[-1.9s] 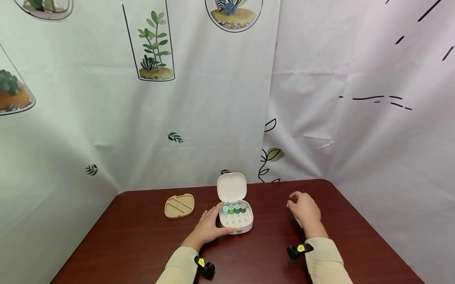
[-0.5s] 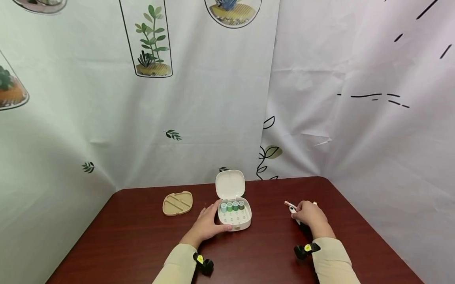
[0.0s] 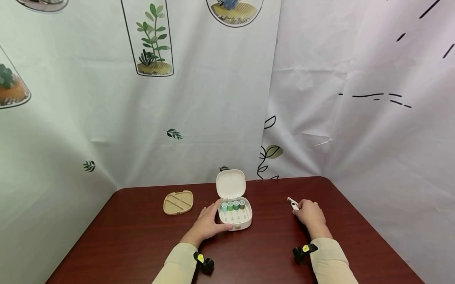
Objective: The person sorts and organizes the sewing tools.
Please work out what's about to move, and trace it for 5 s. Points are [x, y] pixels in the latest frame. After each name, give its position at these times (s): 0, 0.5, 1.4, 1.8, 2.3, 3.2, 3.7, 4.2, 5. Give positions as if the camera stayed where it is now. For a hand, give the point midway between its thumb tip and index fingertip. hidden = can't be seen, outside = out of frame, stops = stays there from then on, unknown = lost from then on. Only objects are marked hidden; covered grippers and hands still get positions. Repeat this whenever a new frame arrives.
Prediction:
tan divided tray: [178, 203] [178, 203] [178, 203] [178, 203] [183, 201] [187, 206] [198, 202] [208, 201] [231, 203]
left hand: [224, 215] [224, 214] [225, 214] [210, 201] [178, 203] [186, 212] [198, 209] [208, 208] [233, 211]
right hand: [295, 214] [267, 200] [238, 215] stops

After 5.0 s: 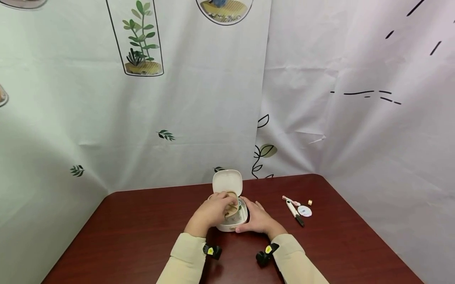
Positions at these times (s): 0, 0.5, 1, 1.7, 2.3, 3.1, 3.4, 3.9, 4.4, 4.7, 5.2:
tan divided tray: [226, 204] [231, 208] [234, 210] [235, 212] [227, 211] stops
white and black thread snips: [295, 213] [295, 213] [295, 213] [295, 213] [295, 213] [291, 205] [289, 202] [289, 205] [270, 199] [252, 197] [228, 202]
left hand: [228, 212] [233, 215] [239, 222] [238, 219] [223, 210] [220, 212] stops
right hand: [234, 215] [233, 215] [233, 215] [234, 215] [233, 214] [257, 202] [285, 204] [289, 209] [268, 201] [247, 197] [223, 205]

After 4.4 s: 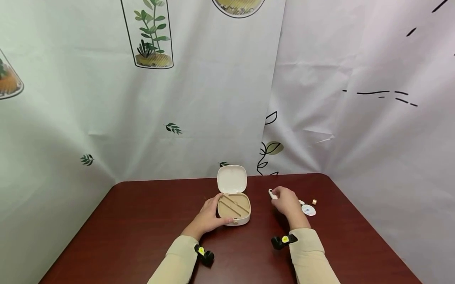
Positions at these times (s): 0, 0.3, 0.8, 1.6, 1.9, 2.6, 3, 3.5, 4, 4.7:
white and black thread snips: [275, 197] [257, 194] [233, 198] [231, 201] [231, 202] [235, 204] stops
pink seam ripper: [294, 198] [294, 198] [294, 198] [294, 198] [294, 198] [294, 198] [292, 197] [290, 195] [286, 192] [262, 191]
right hand: [272, 199] [252, 194] [228, 200] [225, 205] [224, 207] [235, 191] [274, 188] [289, 196] [285, 193] [261, 191]

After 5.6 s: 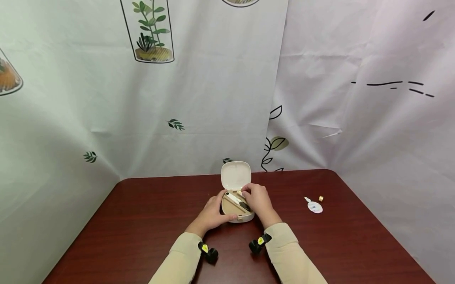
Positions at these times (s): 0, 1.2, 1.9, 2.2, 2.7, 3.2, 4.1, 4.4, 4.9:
gold thimble: [321, 198] [321, 198] [321, 198] [321, 198] [321, 198] [321, 197] [302, 186] [285, 181] [260, 185]
right hand: [239, 194] [236, 194] [277, 183] [304, 182] [322, 194] [320, 201] [300, 189] [283, 183] [256, 187]

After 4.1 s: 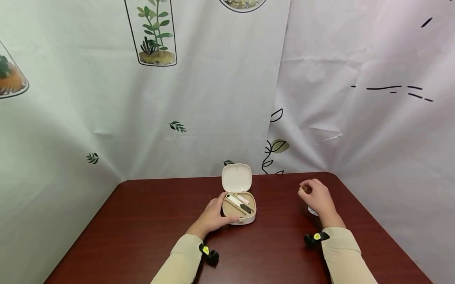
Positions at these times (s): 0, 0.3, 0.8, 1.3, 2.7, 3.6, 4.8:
gold thimble: [302, 188] [286, 183] [260, 187] [253, 198] [252, 204] stops
small white needle threader: [308, 202] [308, 202] [308, 202] [308, 202] [308, 202] [308, 201] [295, 192]
right hand: [300, 191] [284, 186] [256, 189] [249, 203] [253, 198] [310, 199] [297, 195]

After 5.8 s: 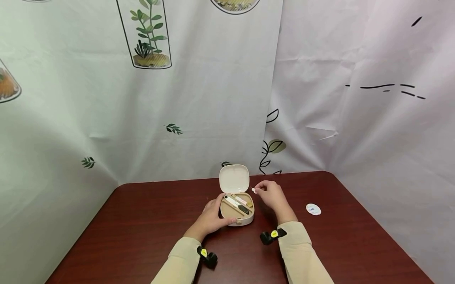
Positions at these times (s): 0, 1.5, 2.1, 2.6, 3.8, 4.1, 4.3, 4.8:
small white needle threader: [254, 190] [246, 198] [247, 199] [247, 199] [247, 199] [247, 199] [247, 199] hidden
round white needle case: [314, 209] [314, 209] [314, 209] hidden [285, 196] [266, 191] [260, 192] [242, 198]
right hand: [253, 192] [248, 201] [261, 194] [301, 205] [282, 198] [263, 193] [255, 194] [237, 200]

